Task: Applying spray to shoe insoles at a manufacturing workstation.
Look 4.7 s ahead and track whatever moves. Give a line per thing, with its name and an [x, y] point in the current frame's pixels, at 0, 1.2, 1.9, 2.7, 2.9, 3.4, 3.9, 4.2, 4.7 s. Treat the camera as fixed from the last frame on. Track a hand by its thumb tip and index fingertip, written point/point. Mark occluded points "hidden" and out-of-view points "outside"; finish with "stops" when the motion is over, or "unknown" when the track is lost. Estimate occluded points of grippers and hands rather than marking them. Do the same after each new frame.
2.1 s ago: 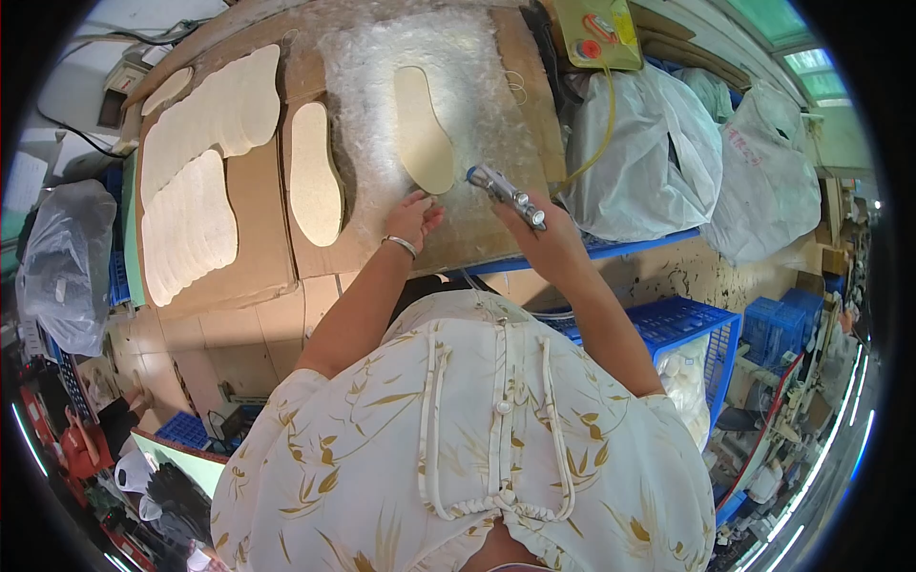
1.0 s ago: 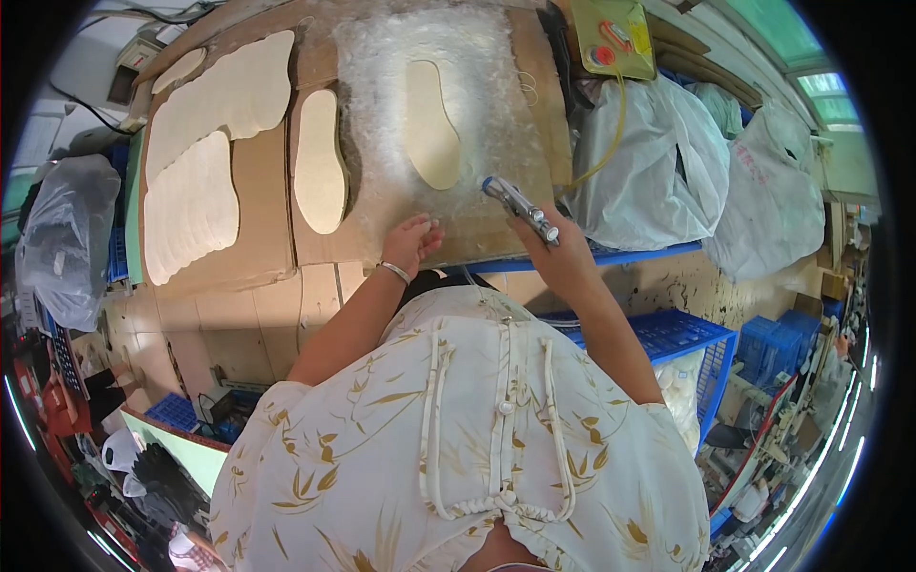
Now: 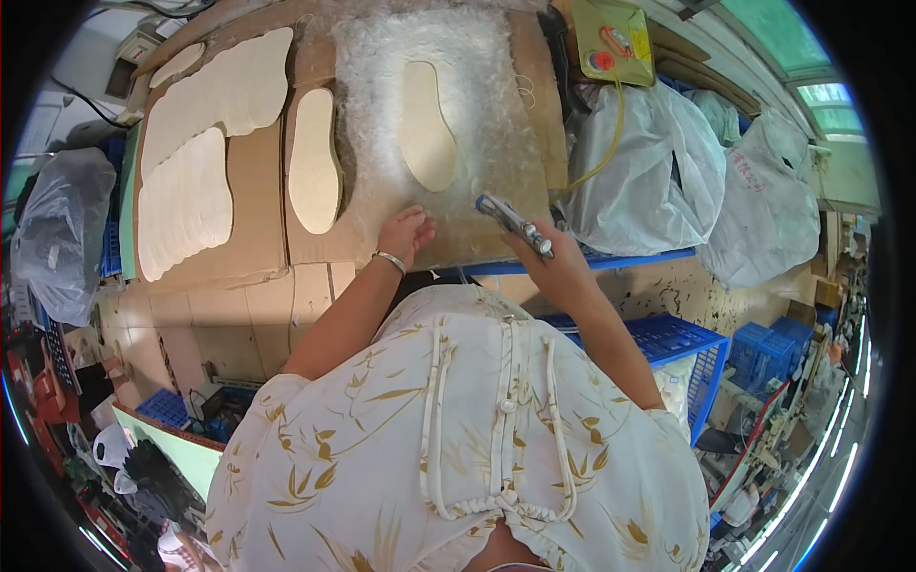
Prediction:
metal spray gun: [515, 225] [508, 161] [482, 162] [503, 182] [516, 189] [542, 200] [501, 124] [503, 123] [500, 134]
cream shoe insole: [425, 126] [268, 104] [218, 179] stops
cream shoe insole: [313, 160] [313, 160] [313, 160] [313, 160] [331, 144] [422, 124] stops
left hand: [421, 215]/[421, 208] [253, 153]/[249, 157] [218, 236]/[217, 238] [317, 189]/[292, 173] [326, 171]/[314, 157] [406, 146]/[399, 140] [430, 176]/[430, 179] [433, 183]/[434, 188] [433, 182]/[435, 187]
right hand: [513, 242]/[523, 241] [506, 177]/[503, 186] [481, 179]/[484, 186] [499, 199]/[500, 207] [509, 205]/[509, 211] [536, 214]/[535, 218] [497, 145]/[503, 151] [495, 141]/[502, 151] [496, 149]/[502, 158]

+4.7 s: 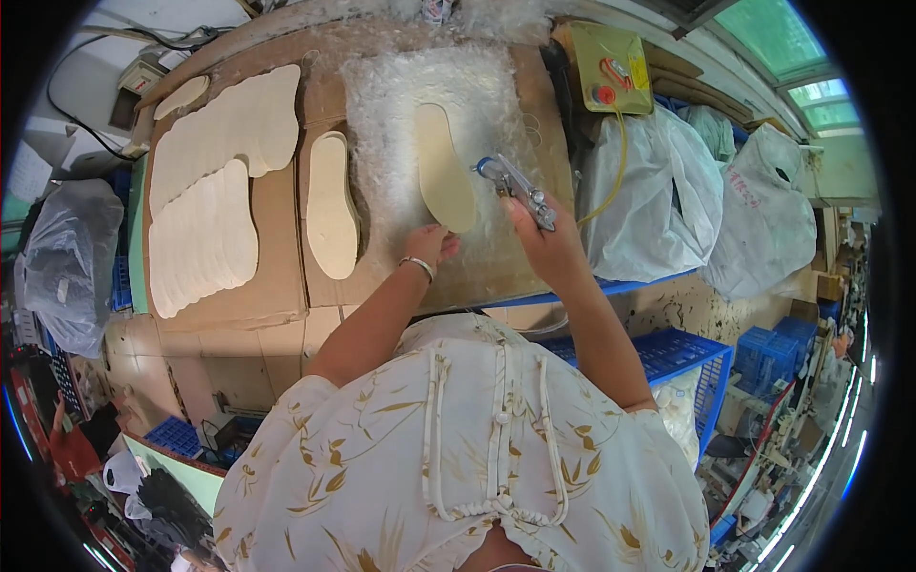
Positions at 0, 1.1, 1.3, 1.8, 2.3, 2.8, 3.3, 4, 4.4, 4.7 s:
metal spray gun: [517, 189] [519, 211] [521, 221] [525, 226] [517, 240] [514, 252] [525, 252] [526, 267] stops
left hand: [446, 225]/[448, 229] [446, 232]/[444, 229] [447, 234]/[444, 229] [447, 235]/[444, 230] [447, 236]/[444, 229] [447, 238]/[443, 230] [440, 260]/[438, 252] [441, 278]/[440, 271] stops
right hand: [514, 205]/[519, 211] [516, 231]/[525, 233] [516, 238]/[526, 239] [516, 247]/[527, 250] [514, 258]/[523, 259] [513, 269]/[526, 268] [518, 273]/[530, 273] [525, 283]/[537, 279] [529, 287]/[540, 284] [531, 288]/[541, 286]

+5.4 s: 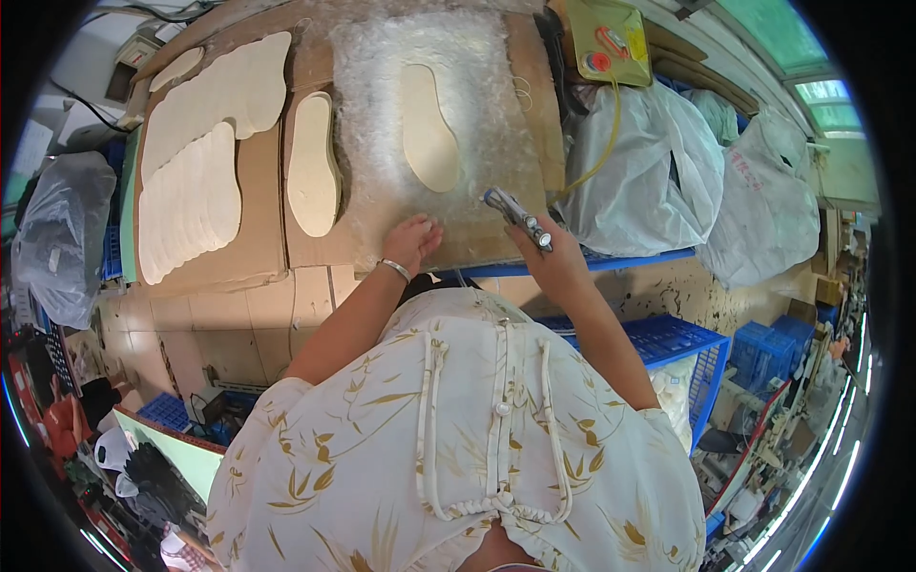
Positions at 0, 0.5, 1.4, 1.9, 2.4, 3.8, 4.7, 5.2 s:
metal spray gun: [518, 217] [508, 145] [518, 180] [489, 182] [490, 187] [489, 133] [493, 142] [490, 153]
cream shoe insole: [428, 129] [426, 126] [307, 112] [228, 181] stops
cream shoe insole: [312, 164] [312, 164] [312, 164] [312, 164] [312, 164] [419, 127] stops
left hand: [427, 224]/[426, 217] [437, 193]/[435, 191] [297, 170]/[300, 159] [231, 235]/[231, 228] [300, 200]/[278, 192] [419, 188]/[420, 192] stops
right hand: [511, 236]/[523, 236] [502, 164]/[510, 169] [514, 199]/[513, 202] [487, 201]/[490, 205] [486, 205]/[490, 213] [484, 153]/[488, 156] [484, 158]/[495, 169] [481, 170]/[494, 174]

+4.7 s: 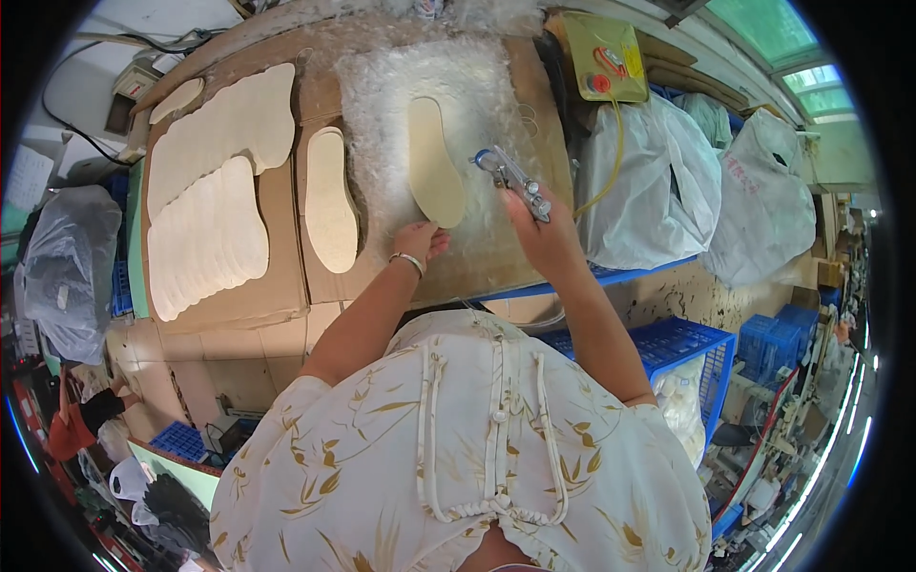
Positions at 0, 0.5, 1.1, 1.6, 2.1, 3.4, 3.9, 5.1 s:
metal spray gun: [514, 182] [510, 192] [510, 198] [505, 217] [507, 229] [522, 260] [523, 279] [549, 234]
left hand: [435, 221]/[437, 225] [434, 223]/[435, 226] [435, 225]/[436, 227] [434, 225]/[435, 227] [435, 225]/[436, 227] [423, 263]/[424, 262] [422, 276]/[423, 273] [413, 196]/[412, 199]
right hand: [506, 199]/[516, 207] [504, 210]/[514, 211] [504, 217]/[514, 220] [501, 233]/[514, 238] [502, 246]/[514, 249] [519, 280]/[528, 277] [526, 295]/[534, 287] [544, 252]/[545, 255]

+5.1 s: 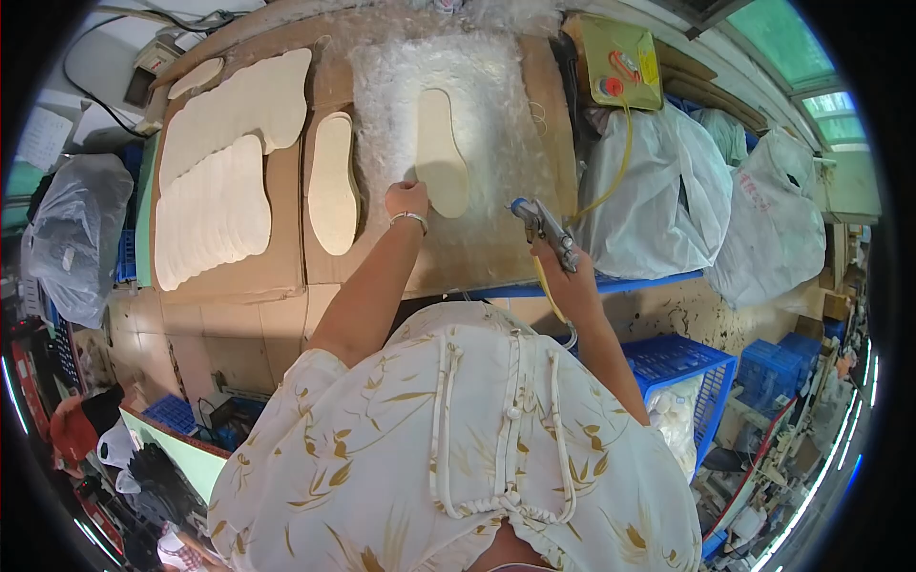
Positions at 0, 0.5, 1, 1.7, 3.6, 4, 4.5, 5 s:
metal spray gun: [547, 230] [541, 217] [510, 213] [510, 223] [514, 155] [510, 171] [512, 176] [514, 177]
cream shoe insole: [441, 153] [364, 136] [258, 192] stops
cream shoe insole: [332, 183] [332, 183] [332, 183] [336, 181] [435, 151] stops
left hand: [418, 186]/[417, 189] [346, 172]/[345, 168] [250, 226]/[250, 223] [336, 208]/[318, 194] [428, 207]/[428, 210] stops
right hand: [540, 248]/[541, 252] [537, 233]/[534, 233] [507, 231]/[507, 232] [505, 240]/[507, 248] [506, 174]/[513, 181] [501, 186]/[509, 189] [501, 193]/[512, 200] [502, 195]/[513, 203]

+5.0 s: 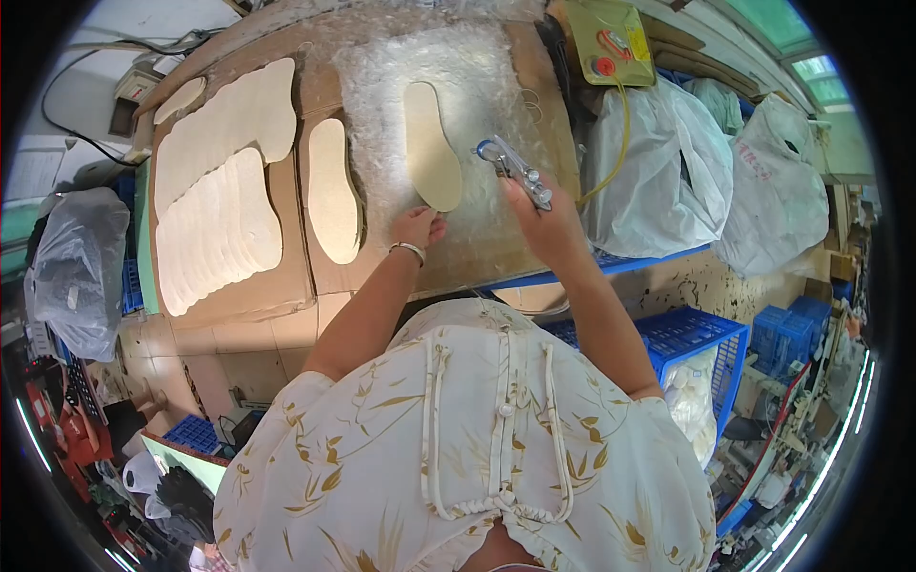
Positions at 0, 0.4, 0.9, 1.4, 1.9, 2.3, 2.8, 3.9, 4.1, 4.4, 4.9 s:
metal spray gun: [517, 170] [513, 189] [513, 201] [518, 202] [517, 215] [519, 221] [523, 228] [521, 247] [524, 233] [531, 212] [552, 227]
left hand: [434, 207]/[432, 210] [434, 208]/[431, 209] [432, 208]/[431, 209] [434, 209]/[431, 209] [435, 213]/[431, 209] [435, 218]/[430, 210] [434, 219]/[429, 209] [432, 221]/[429, 210] [433, 220]/[430, 209] [433, 206]/[430, 202] [396, 180]/[396, 176]
right hand: [506, 190]/[517, 197] [508, 203]/[517, 206] [508, 218]/[519, 221] [509, 224]/[522, 228] [509, 237]/[522, 239] [512, 240]/[525, 241] [517, 249]/[529, 252] [517, 266]/[527, 263] [519, 252]/[531, 252] [526, 232]/[534, 231] [548, 246]/[543, 248]

